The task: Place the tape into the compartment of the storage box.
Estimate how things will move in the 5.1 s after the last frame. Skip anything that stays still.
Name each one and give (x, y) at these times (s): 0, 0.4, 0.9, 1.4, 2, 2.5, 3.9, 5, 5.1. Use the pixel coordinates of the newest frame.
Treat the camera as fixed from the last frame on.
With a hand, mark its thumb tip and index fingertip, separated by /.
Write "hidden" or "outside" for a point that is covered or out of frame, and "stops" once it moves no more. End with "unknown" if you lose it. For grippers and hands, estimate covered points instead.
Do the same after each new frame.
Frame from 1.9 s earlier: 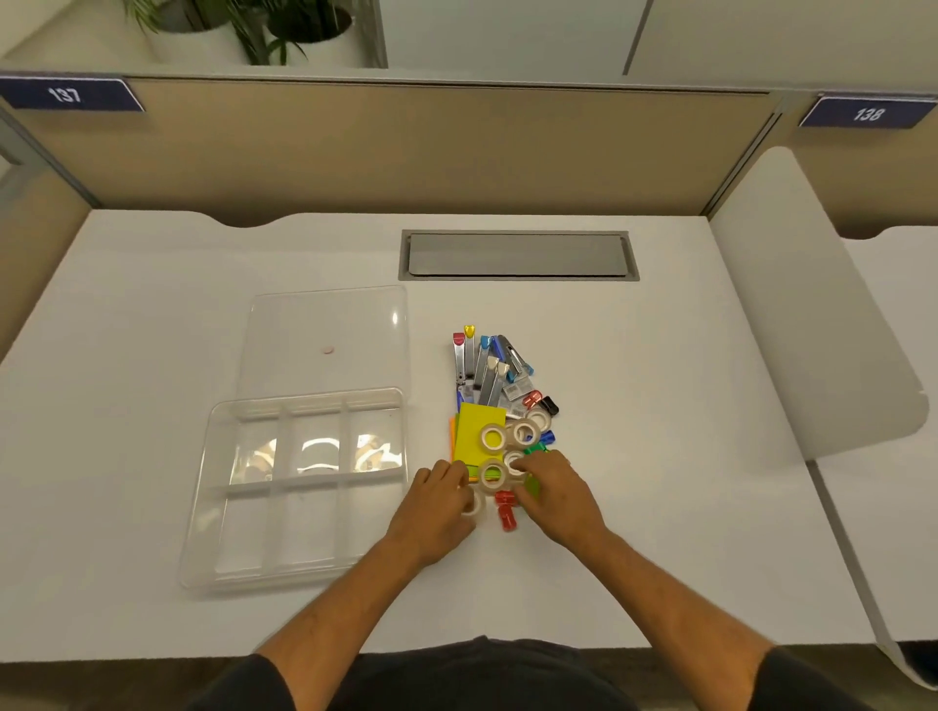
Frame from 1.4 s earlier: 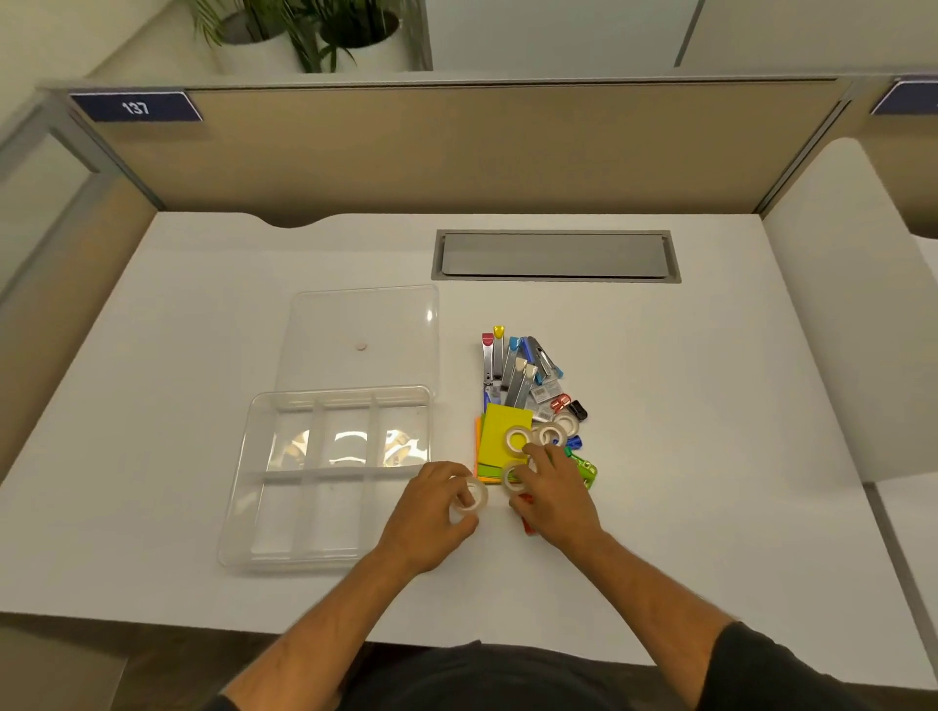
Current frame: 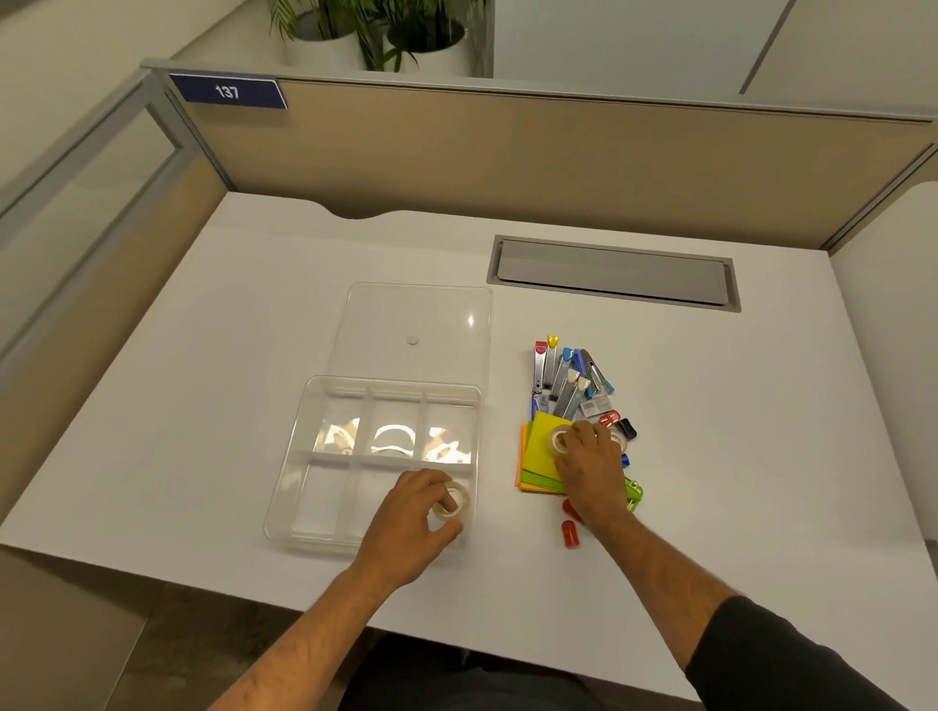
clear tape roll: (451, 500) (433, 491) (435, 499) (434, 495) stops
clear tape roll: (563, 440) (551, 439) (515, 462) (499, 470) (471, 482) (449, 492) stops
left hand: (461, 523)/(454, 514) (436, 514)/(435, 494) (425, 513)/(440, 486) (418, 513)/(429, 485) (401, 526)/(394, 462) (400, 524)/(394, 462) (438, 506)/(440, 453) (596, 473)/(606, 441) (596, 476)/(601, 441)
right hand: (567, 468)/(571, 446) (546, 463)/(555, 450) (509, 483)/(517, 467) (488, 493)/(497, 477) (431, 528)/(440, 512) (443, 506)/(450, 490) (462, 499)/(461, 474) (663, 505)/(671, 447) (671, 503)/(678, 447)

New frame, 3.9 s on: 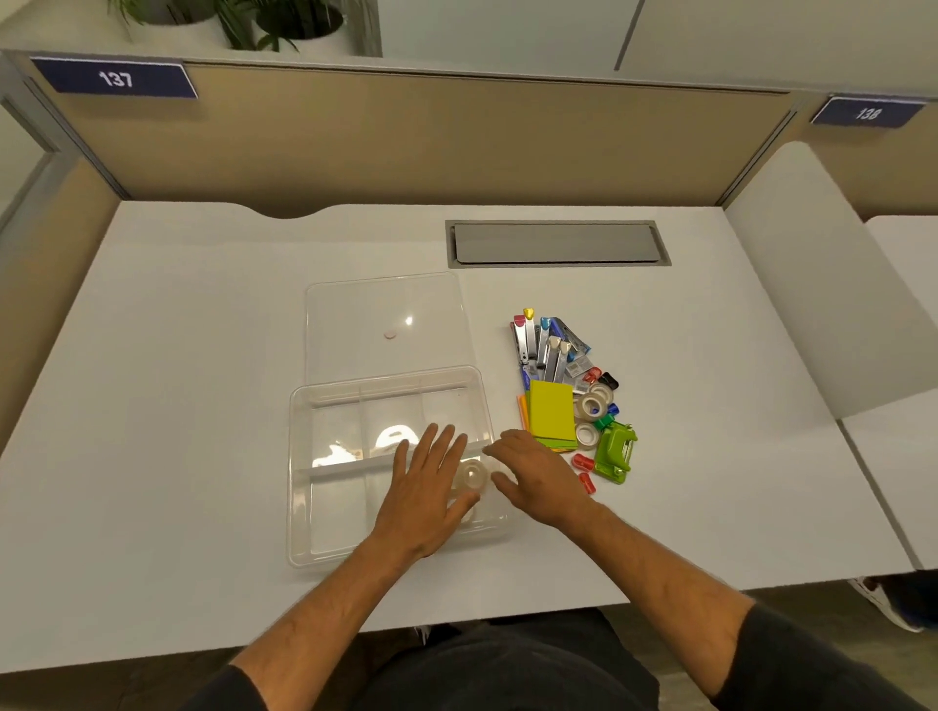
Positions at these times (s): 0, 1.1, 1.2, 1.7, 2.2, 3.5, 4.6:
clear tape roll: (592, 406) (592, 406) (592, 406) (589, 407) (590, 401) (563, 424) (552, 433)
clear tape roll: (601, 394) (601, 394) (601, 394) (601, 394) (599, 395) (577, 402) (585, 404)
left hand: (477, 486)/(462, 437) (596, 426)/(596, 396) (595, 428)/(591, 397) (586, 433)/(583, 414) (593, 412)/(585, 401) (579, 431)/(562, 431) (570, 442)/(552, 441)
right hand: (493, 475)/(485, 452) (662, 438)/(658, 387) (668, 435)/(663, 386) (645, 416)/(632, 386) (633, 406)/(607, 388) (591, 409)/(585, 402) (589, 411)/(595, 410)

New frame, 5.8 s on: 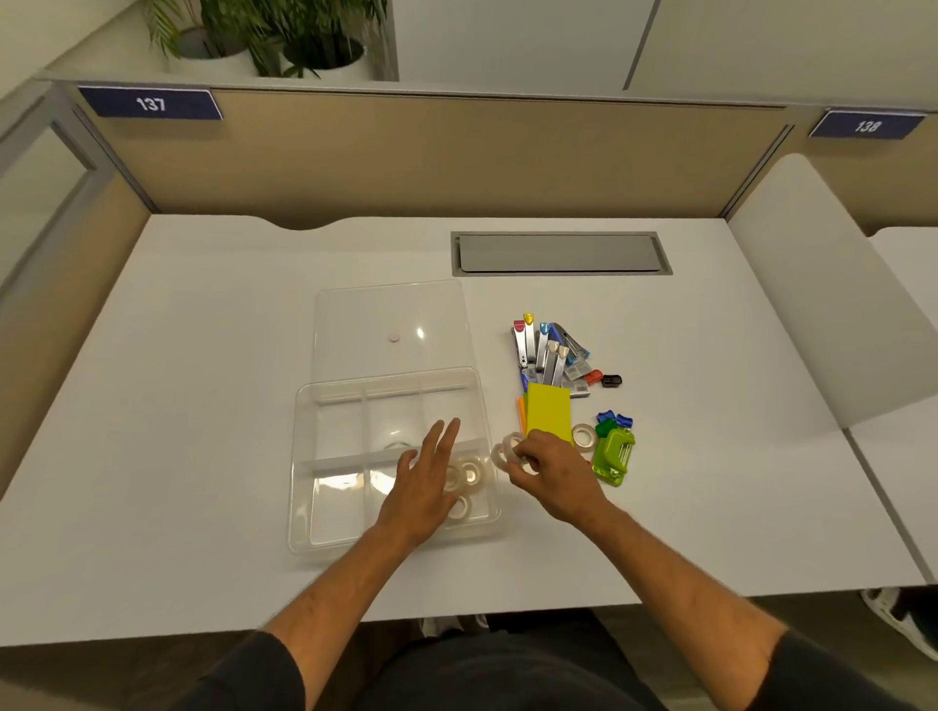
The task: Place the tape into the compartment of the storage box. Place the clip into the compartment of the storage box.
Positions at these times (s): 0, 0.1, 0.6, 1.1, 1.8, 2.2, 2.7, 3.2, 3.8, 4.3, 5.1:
clear tape roll: (510, 452) (504, 451) (474, 457) (464, 489) (474, 468) stops
clear tape roll: (583, 437) (583, 437) (583, 437) (583, 437) (583, 437) (582, 437) (580, 435) (548, 424) (462, 487) (458, 491) (451, 498)
left hand: (456, 496)/(457, 425) (458, 495)/(452, 431) (437, 503)/(415, 449) (440, 502)/(415, 449) (458, 484)/(440, 438) (462, 486)/(444, 436) (461, 485)/(444, 437) (461, 488)/(441, 435) (447, 498)/(424, 443) (472, 493)/(458, 441) (596, 499)/(586, 465)
right hand: (507, 464)/(523, 470) (498, 465)/(514, 471) (472, 469)/(480, 468) (481, 509)/(472, 496) (505, 454)/(504, 451) (578, 442)/(583, 430) (579, 452)/(585, 437) (548, 435)/(553, 432) (475, 501)/(467, 489) (516, 483)/(507, 453) (634, 471)/(626, 446)

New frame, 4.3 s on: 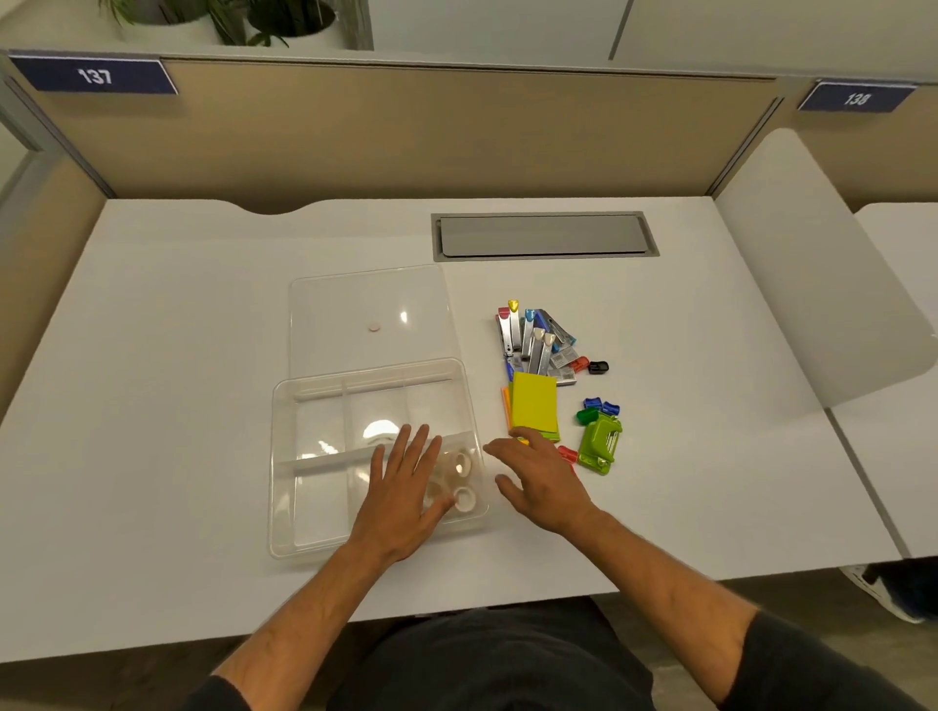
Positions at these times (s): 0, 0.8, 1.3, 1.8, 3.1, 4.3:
small red clip: (568, 476) (568, 476) (567, 477) (533, 470) (531, 449) (420, 471)
small red clip: (567, 453) (567, 453) (567, 453) (563, 446) (570, 410) (487, 423)
small green clip: (588, 416) (588, 416) (588, 416) hidden hidden (476, 436)
left hand: (457, 490)/(441, 437) (583, 491)/(573, 456) (574, 480)/(571, 452) (553, 481)/(540, 454) (546, 456)/(533, 429) (433, 480)/(427, 452)
right hand: (502, 478)/(492, 448) (620, 462)/(613, 437) (622, 453)/(611, 431) (570, 447)/(566, 433) (584, 411)/(576, 406) (479, 438)/(472, 422)

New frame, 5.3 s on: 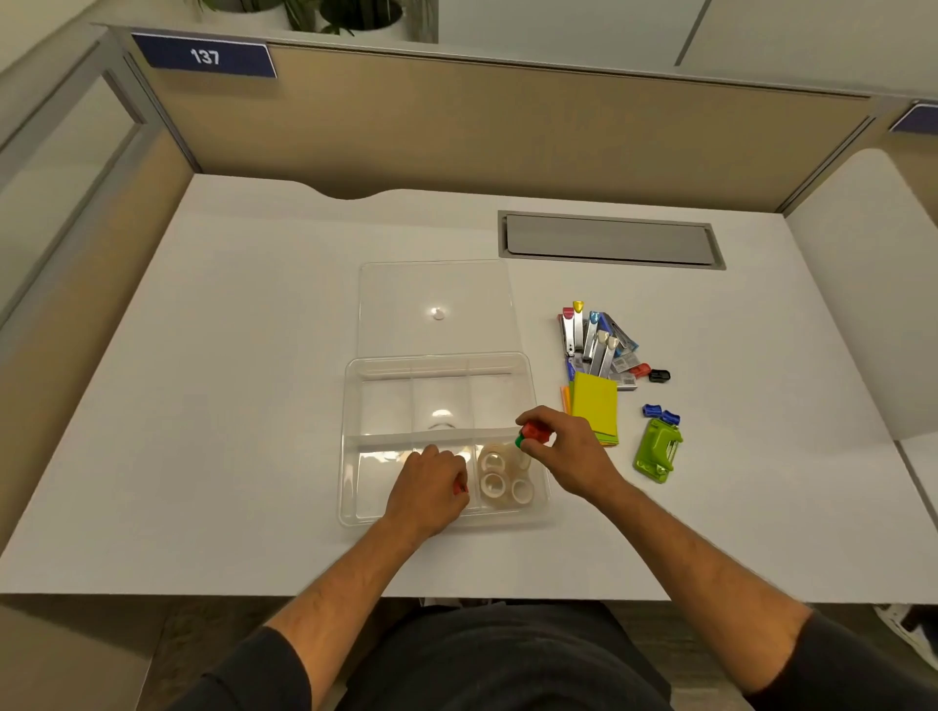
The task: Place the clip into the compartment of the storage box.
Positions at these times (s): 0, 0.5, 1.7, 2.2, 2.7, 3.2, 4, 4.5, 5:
small red clip: (535, 431) (526, 433) (507, 443) (515, 437) (446, 464) stops
small green clip: (520, 440) (511, 441) (463, 465) stops
left hand: (461, 490)/(461, 490) (474, 495)/(467, 452) (461, 469)/(457, 461) (468, 459)/(463, 436) (436, 481)/(411, 423) (441, 475)/(416, 420) (632, 460)/(632, 422) (662, 418)/(667, 389) (655, 406)/(662, 391)
right hand: (522, 444)/(519, 426) (514, 446)/(509, 427) (496, 456)/(499, 439) (504, 451)/(503, 433) (449, 469)/(442, 462) (451, 456)/(443, 438) (677, 432)/(672, 406) (719, 421)/(708, 404) (715, 420)/(703, 405)

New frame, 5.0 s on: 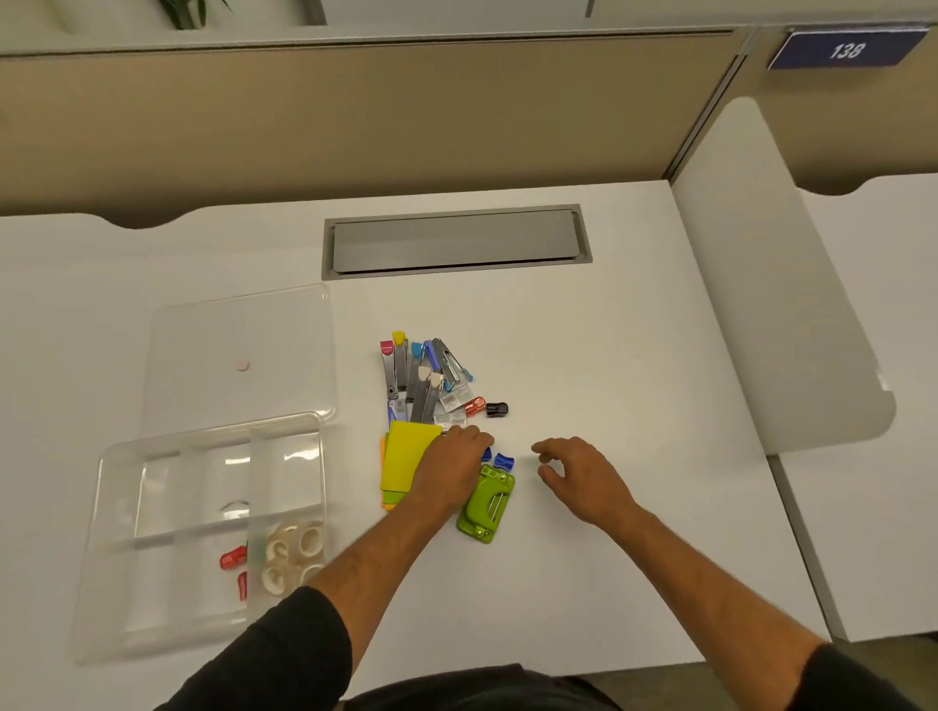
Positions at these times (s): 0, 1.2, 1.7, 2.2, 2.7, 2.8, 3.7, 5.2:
small blue clip: (485, 454) (445, 446) (446, 456) (349, 531) (214, 585) (202, 591) (191, 605) hidden
small blue clip: (504, 462) (495, 406) (496, 424) (417, 475) (286, 528) (275, 536) (202, 561) hidden
small black clip: (497, 409) (491, 410) (489, 431) (407, 486) (271, 545) (257, 553) (194, 566) (164, 570)
left hand: (478, 455)/(492, 431) (446, 452)/(451, 430) (454, 464)/(450, 438) (369, 535)/(357, 513) (231, 595)/(225, 571) (221, 596)/(220, 573) (185, 600)/(152, 532) (262, 578)/(257, 504)
right hand: (543, 467)/(535, 446) (506, 414)/(494, 399) (493, 440)/(488, 415) (414, 496)/(407, 469) (290, 549)/(279, 523) (280, 557)/(269, 531) (203, 571)/(196, 548) (317, 546)/(313, 509)

